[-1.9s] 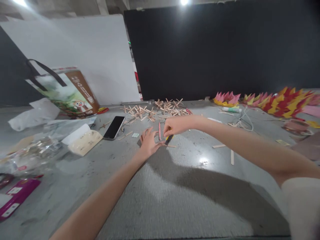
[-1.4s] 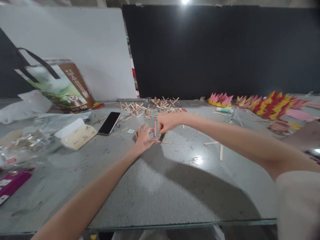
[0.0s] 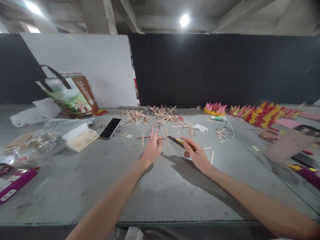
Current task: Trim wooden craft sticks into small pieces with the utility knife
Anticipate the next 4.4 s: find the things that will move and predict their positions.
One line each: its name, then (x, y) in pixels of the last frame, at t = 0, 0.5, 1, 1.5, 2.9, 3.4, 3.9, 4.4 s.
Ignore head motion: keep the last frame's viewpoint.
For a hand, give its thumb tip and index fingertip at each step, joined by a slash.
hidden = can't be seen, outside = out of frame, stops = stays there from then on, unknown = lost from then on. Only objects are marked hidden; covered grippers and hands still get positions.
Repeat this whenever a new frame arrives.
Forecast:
yellow and black utility knife: (179, 142) (178, 146) (177, 150) (178, 150) (179, 152) (179, 152) (177, 151) (175, 149)
wooden craft stick cross: (166, 137) (163, 139) (164, 142) (164, 143) (165, 143) (165, 145) (164, 144) (162, 140)
left hand: (160, 142)/(161, 131) (165, 146)/(165, 135) (164, 147)/(166, 139) (165, 148)/(167, 140) (166, 149)/(168, 139) (165, 148)/(169, 138) (164, 147)/(167, 136) (163, 145)/(164, 133)
right hand: (185, 144)/(180, 140) (181, 148)/(176, 144) (180, 152)/(174, 146) (181, 151)/(175, 147) (182, 155)/(177, 149) (182, 155)/(176, 150) (179, 153)/(174, 148) (177, 153)/(172, 146)

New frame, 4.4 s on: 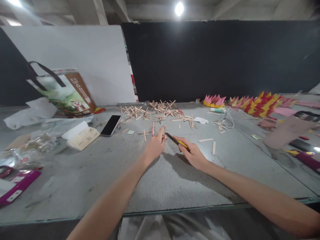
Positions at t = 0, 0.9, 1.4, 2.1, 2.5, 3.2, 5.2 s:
left hand: (165, 138)/(165, 127) (165, 138)/(165, 127) (165, 141)/(168, 133) (167, 138)/(170, 130) (168, 138)/(171, 129) (166, 140)/(168, 132) (166, 139)/(168, 131)

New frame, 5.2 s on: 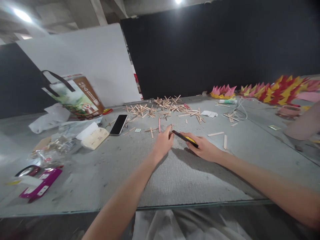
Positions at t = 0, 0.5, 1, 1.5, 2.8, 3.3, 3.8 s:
yellow and black utility knife: (186, 139) (185, 138) (183, 136) (184, 135) (191, 133) (189, 133) (189, 141)
wooden craft stick cross: (171, 131) (172, 131) (170, 129) hidden (169, 129) (177, 142) (174, 143)
left hand: (173, 134)/(174, 126) (172, 133)/(175, 120) (169, 132)/(174, 123) (159, 129)/(158, 121) (170, 130)/(170, 134) (175, 140)/(174, 143) (173, 144)/(173, 145)
right hand: (188, 143)/(180, 134) (187, 143)/(180, 131) (185, 141)/(177, 129) (188, 140)/(181, 129) (192, 137)/(186, 125) (191, 137)/(184, 128) (190, 142)/(183, 138)

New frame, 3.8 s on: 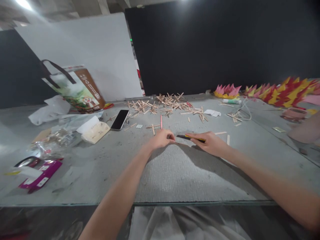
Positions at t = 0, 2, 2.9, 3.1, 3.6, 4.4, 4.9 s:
yellow and black utility knife: (191, 139) (182, 139) (183, 134) (189, 130) (186, 134) (187, 136) (185, 137)
wooden craft stick cross: (176, 141) (179, 145) (175, 139) (175, 139) (172, 127) stops
left hand: (175, 142)/(174, 142) (175, 142)/(173, 143) (154, 125)/(156, 123) (157, 126)/(159, 121) (176, 133)/(176, 124) (176, 134)/(178, 127) (173, 133)/(175, 123)
right hand: (192, 140)/(185, 135) (184, 137)/(188, 140) (184, 133)/(182, 134) (189, 131)/(185, 125) (189, 137)/(181, 129) (189, 140)/(182, 131) (187, 143)/(180, 131)

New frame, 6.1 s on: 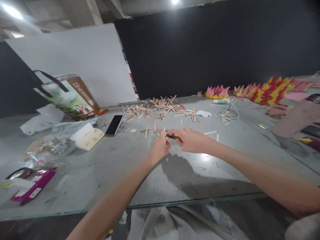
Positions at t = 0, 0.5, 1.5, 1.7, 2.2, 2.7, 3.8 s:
wooden craft stick cross: (165, 133) (165, 133) (165, 133) (164, 134) (163, 130) (162, 132) (160, 127)
right hand: (179, 141)/(172, 138) (179, 144)/(172, 138) (178, 145)/(171, 140) (178, 141)/(171, 138) (177, 144)/(169, 135) (174, 142)/(167, 131) (176, 141)/(172, 130)

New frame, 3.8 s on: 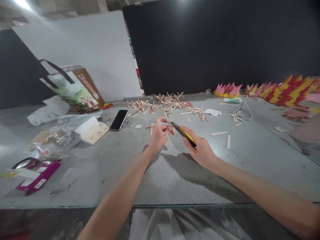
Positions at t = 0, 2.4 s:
yellow and black utility knife: (185, 135) (215, 136)
wooden craft stick cross: (167, 123) (174, 134)
white tissue: (86, 125) (117, 102)
left hand: (173, 125)/(167, 123) (124, 106)/(118, 108)

